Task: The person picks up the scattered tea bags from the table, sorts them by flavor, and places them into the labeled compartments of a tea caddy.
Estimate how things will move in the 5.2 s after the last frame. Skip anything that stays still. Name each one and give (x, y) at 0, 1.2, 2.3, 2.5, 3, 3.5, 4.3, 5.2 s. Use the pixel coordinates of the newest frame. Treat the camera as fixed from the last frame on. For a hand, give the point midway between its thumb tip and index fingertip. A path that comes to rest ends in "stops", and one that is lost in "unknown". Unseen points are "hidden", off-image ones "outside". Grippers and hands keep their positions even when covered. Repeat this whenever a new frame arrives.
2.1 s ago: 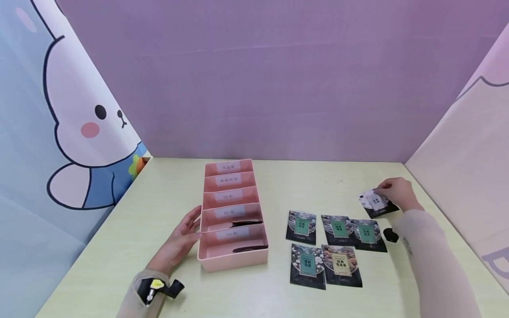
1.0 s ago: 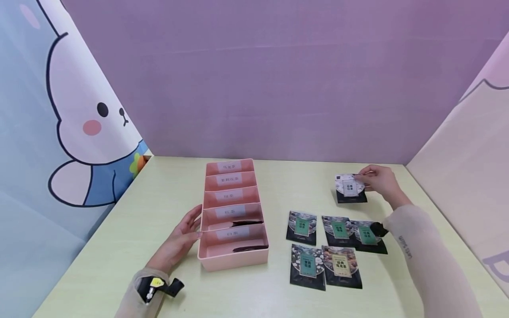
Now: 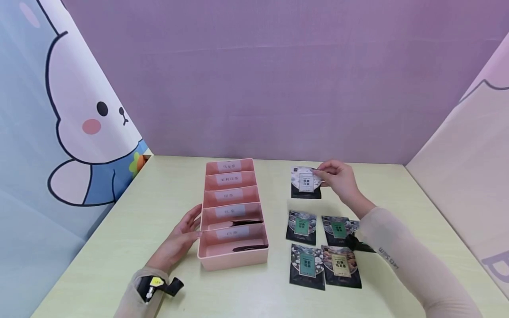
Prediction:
white and black tea bag: (306, 183) (259, 208) (247, 242) stops
right hand: (314, 172) (271, 197) (255, 237) (258, 242) (259, 249) (259, 250) (273, 232) (298, 221)

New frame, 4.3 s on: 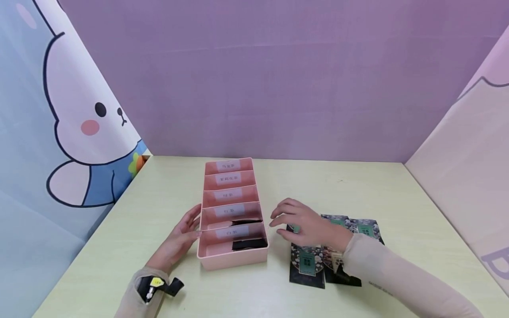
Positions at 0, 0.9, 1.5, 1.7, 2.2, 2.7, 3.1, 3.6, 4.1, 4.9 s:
green-label black tea bag: (297, 229) (297, 229) (302, 224) (301, 222) (300, 218) (297, 214) (291, 204) (281, 194) (270, 184) (248, 181)
right hand: (272, 231) (298, 219) (303, 221) (304, 216) (305, 209) (303, 203) (298, 195) (290, 186) (282, 177) (260, 173)

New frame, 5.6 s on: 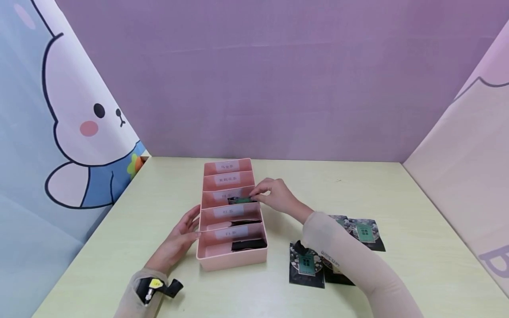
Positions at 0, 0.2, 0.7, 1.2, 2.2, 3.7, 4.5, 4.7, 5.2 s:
green-label black tea bag: (340, 221) (340, 221) (340, 221) (340, 221) (340, 221) (342, 228) (339, 223) (336, 221) (322, 209)
right hand: (249, 197) (250, 201) (251, 203) (256, 202) (301, 212) (335, 225) (333, 211) (332, 208) (330, 198)

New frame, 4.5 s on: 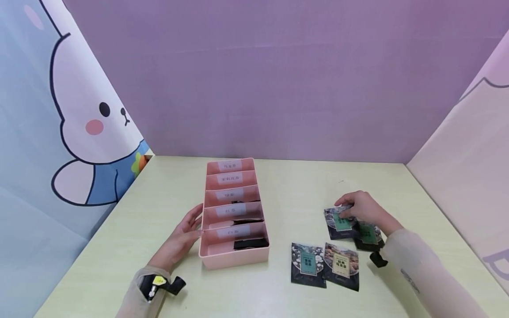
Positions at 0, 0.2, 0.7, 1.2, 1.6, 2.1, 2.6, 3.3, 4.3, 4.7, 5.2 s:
green-label black tea bag: (341, 223) (337, 220) (324, 208) (315, 200) (303, 193) (286, 185) (272, 176) (251, 181) (244, 201) stops
right hand: (336, 212) (335, 209) (332, 199) (323, 190) (313, 184) (296, 177) (283, 170) (263, 176) (251, 200) stops

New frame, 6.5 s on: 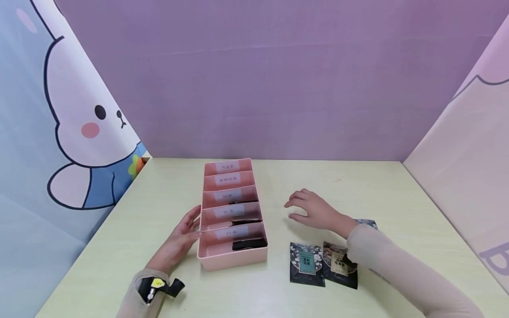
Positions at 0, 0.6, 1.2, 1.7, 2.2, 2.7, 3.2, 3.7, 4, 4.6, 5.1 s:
green-label black tea bag: (367, 224) (367, 224) (367, 224) (367, 224) (367, 233) (369, 233) (369, 230) (356, 220) (341, 210) (306, 191) (285, 182)
right hand: (286, 212) (311, 216) (334, 217) (357, 219) (364, 226) (363, 224) (363, 217) (354, 209) (345, 200) (314, 183) (295, 176)

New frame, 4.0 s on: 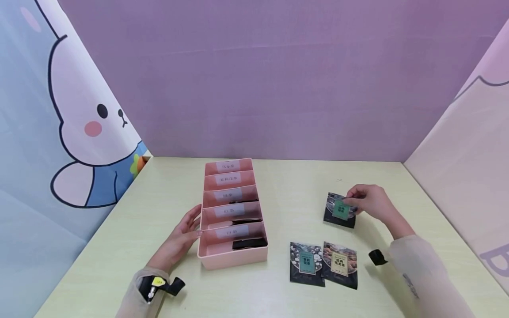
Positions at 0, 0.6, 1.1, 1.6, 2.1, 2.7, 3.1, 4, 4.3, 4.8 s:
green-label black tea bag: (340, 210) (307, 191) (286, 182) (267, 177) (252, 178) (243, 194) (241, 199) stops
right hand: (345, 201) (314, 184) (296, 176) (277, 171) (263, 172) (252, 190) (247, 198) (251, 202) (260, 203) (276, 214)

